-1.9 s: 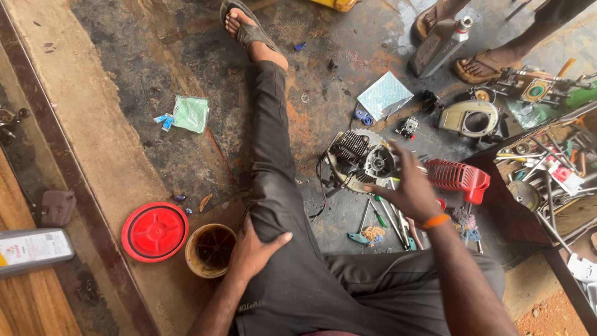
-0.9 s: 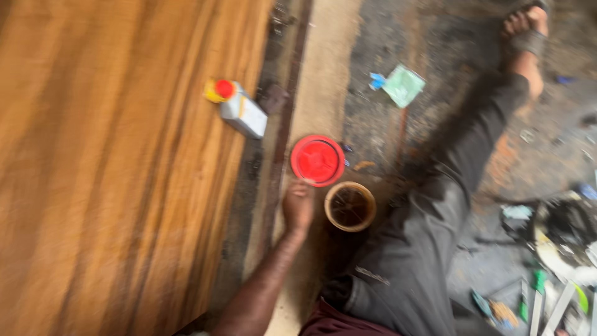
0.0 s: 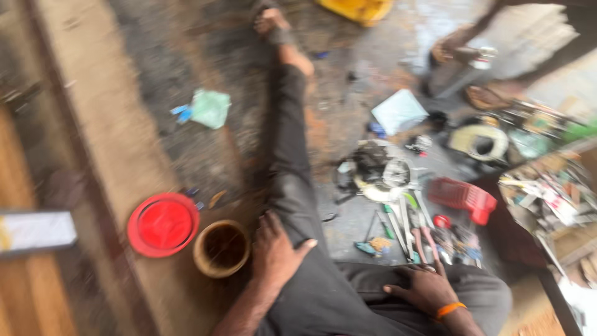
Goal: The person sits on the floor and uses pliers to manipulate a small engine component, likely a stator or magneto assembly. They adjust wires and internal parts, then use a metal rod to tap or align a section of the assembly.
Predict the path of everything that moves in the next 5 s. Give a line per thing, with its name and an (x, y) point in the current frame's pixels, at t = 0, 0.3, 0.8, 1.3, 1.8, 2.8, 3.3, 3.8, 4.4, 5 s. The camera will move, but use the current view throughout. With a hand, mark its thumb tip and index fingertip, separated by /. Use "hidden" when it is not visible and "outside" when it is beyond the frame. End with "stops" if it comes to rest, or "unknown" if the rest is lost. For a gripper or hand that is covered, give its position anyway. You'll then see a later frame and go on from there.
small metal engine block with ignition coil and wires: (378, 170) (378, 170) (390, 165) (381, 164) (386, 162) (389, 218) (401, 219) stops
left hand: (315, 239)/(266, 210) (318, 199)/(283, 176) (347, 169)/(330, 150) (379, 174)/(362, 153) (383, 162)/(366, 146) (366, 232)/(358, 224) (298, 219)/(258, 196) (294, 214)/(251, 193) (297, 207)/(258, 184) (297, 210)/(255, 197)
right hand: (387, 290)/(396, 269) (391, 229)/(417, 198) (424, 152)/(402, 146) (389, 172)/(385, 166) (431, 167)/(418, 167) (421, 244)/(418, 239) (455, 276)/(483, 270) (450, 275)/(481, 267) (581, 166)/(525, 160) (574, 155)/(526, 153)

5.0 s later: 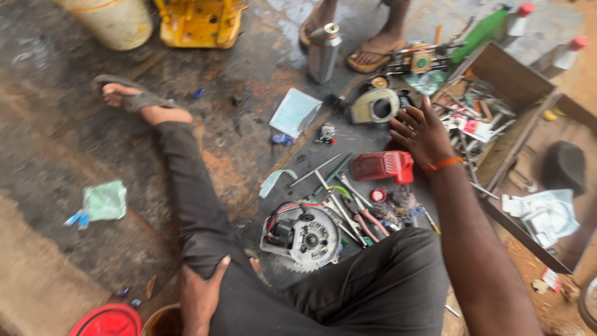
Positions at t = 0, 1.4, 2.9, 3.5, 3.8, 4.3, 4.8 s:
round finned metal flywheel: hidden hidden (381, 76) (340, 300) (309, 314) (301, 317) (308, 323)
left hand: (227, 259)/(186, 264) (273, 191)/(272, 193) (224, 257)/(181, 255) (308, 269)/(311, 241) (295, 275)/(294, 260) (296, 287)/(292, 267) (326, 318)/(307, 287)
right hand: (425, 98)/(401, 107) (409, 235)/(417, 227) (390, 75)/(377, 77) (362, 269)/(346, 260) (345, 293)/(338, 280) (341, 294)/(331, 287) (345, 293)/(337, 286)

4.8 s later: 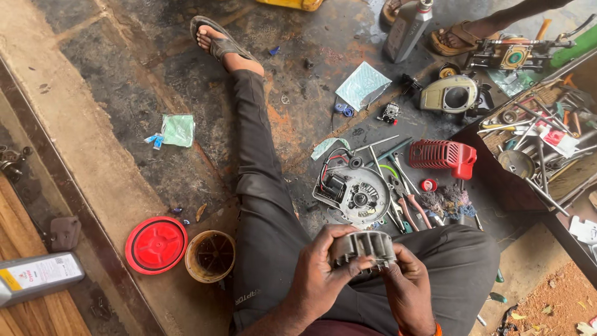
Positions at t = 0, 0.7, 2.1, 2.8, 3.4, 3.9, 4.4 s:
small metal engine block with ignition coil and wires: (352, 191) (352, 191) (354, 197) (369, 195) (373, 192) (370, 190) (367, 189)
round finned metal flywheel: (362, 250) (289, 264) (256, 264) stops
left hand: (369, 263)/(355, 233) (290, 252)/(290, 247) (342, 181)/(331, 178) (378, 194)/(358, 164) (377, 183)/(364, 163) stops
right hand: (383, 258)/(376, 251) (409, 239)/(402, 231) (400, 197)/(392, 200) (389, 205)/(388, 203) (383, 206)/(386, 203) (382, 207)/(387, 206) (381, 211)/(384, 210)

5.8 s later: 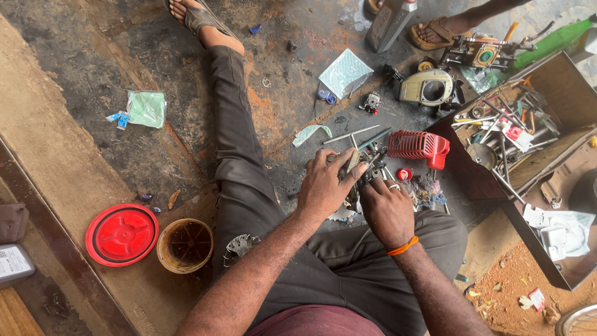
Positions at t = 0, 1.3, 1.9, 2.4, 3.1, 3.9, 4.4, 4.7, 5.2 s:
left hand: (365, 170)/(351, 152) (367, 173)/(353, 152) (367, 173)/(353, 153) (366, 174)/(352, 153) (367, 174)/(353, 154) (368, 175)/(354, 154) (373, 186)/(353, 152) stops
right hand: (365, 195)/(367, 194) (363, 192)/(372, 191) (367, 189)/(365, 191) (370, 189)/(367, 191) (372, 188)/(367, 191) (368, 189)/(361, 197) stops

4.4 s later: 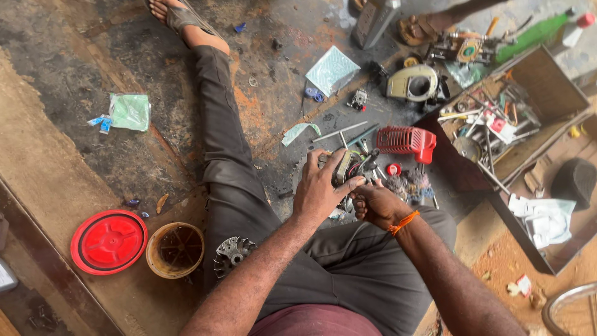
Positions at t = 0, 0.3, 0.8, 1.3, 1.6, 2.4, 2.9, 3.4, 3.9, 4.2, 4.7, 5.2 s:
small metal engine block with ignition coil and wires: (350, 175) (350, 174) (348, 175) (343, 173) (345, 174) (347, 174) (345, 174) (343, 174) (344, 170) (347, 162) stops
pliers with faded red handles: hidden hidden hidden (382, 188) (382, 188) (382, 188) (382, 188) (382, 188) (382, 188) (378, 177) (402, 169) (387, 210)
left hand: (362, 182)/(341, 150) (362, 183)/(342, 150) (362, 184)/(342, 151) (355, 179)/(331, 142) (355, 179)/(334, 144) (356, 183)/(335, 147) (356, 184)/(336, 148) (355, 184)/(335, 149) (358, 168)/(335, 143) stops
right hand: (354, 187)/(356, 196) (352, 190)/(351, 202) (353, 192)/(353, 198) (390, 207)/(394, 203) (366, 204)/(371, 186) (353, 192)/(356, 186) (354, 194)/(356, 187) (363, 195)/(367, 181) (393, 198)/(400, 184) (363, 175)/(381, 176) (397, 185)/(390, 174) (372, 222)/(382, 211)

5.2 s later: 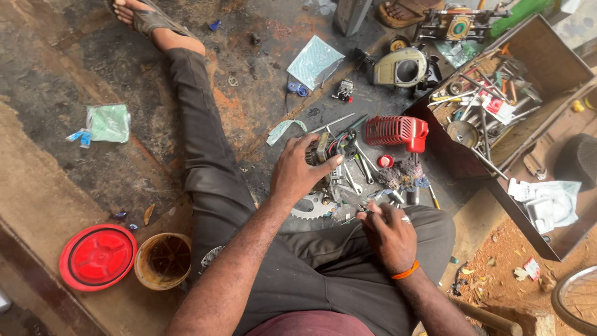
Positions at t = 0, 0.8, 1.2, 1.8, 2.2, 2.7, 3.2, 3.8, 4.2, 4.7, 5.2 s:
small metal engine block with ignition coil and wires: (326, 160) (327, 160) (327, 160) (321, 166) (321, 166) (321, 166) (323, 172) (332, 177) (336, 230) (333, 237) (338, 237)
round finned metal flywheel: (214, 259) (214, 259) (214, 259) (214, 259) (223, 272) (373, 227) (385, 200) (404, 198) (382, 232) (375, 241) (374, 236)
pliers with faded red handles: (371, 208) (370, 205) (387, 174) (359, 185) (359, 185) (359, 185) (359, 185) (359, 185) hidden hidden hidden
left hand: (341, 161)/(316, 137) (341, 162)/(315, 138) (341, 164)/(316, 138) (230, 220)/(201, 190) (246, 291)/(210, 243) (319, 211)/(282, 167) (321, 188)/(315, 153) (329, 158)/(323, 145) (335, 208)/(332, 189) (329, 221)/(326, 196) (324, 216)/(325, 200)
right hand: (361, 219)/(370, 207) (361, 217)/(370, 204) (371, 190)/(381, 177) (368, 217)/(381, 198) (317, 266)/(306, 240) (401, 209)/(361, 193) (405, 195)/(383, 171) (433, 190)/(400, 172) (405, 229)/(381, 192) (393, 242)/(370, 201) (398, 232)/(366, 205)

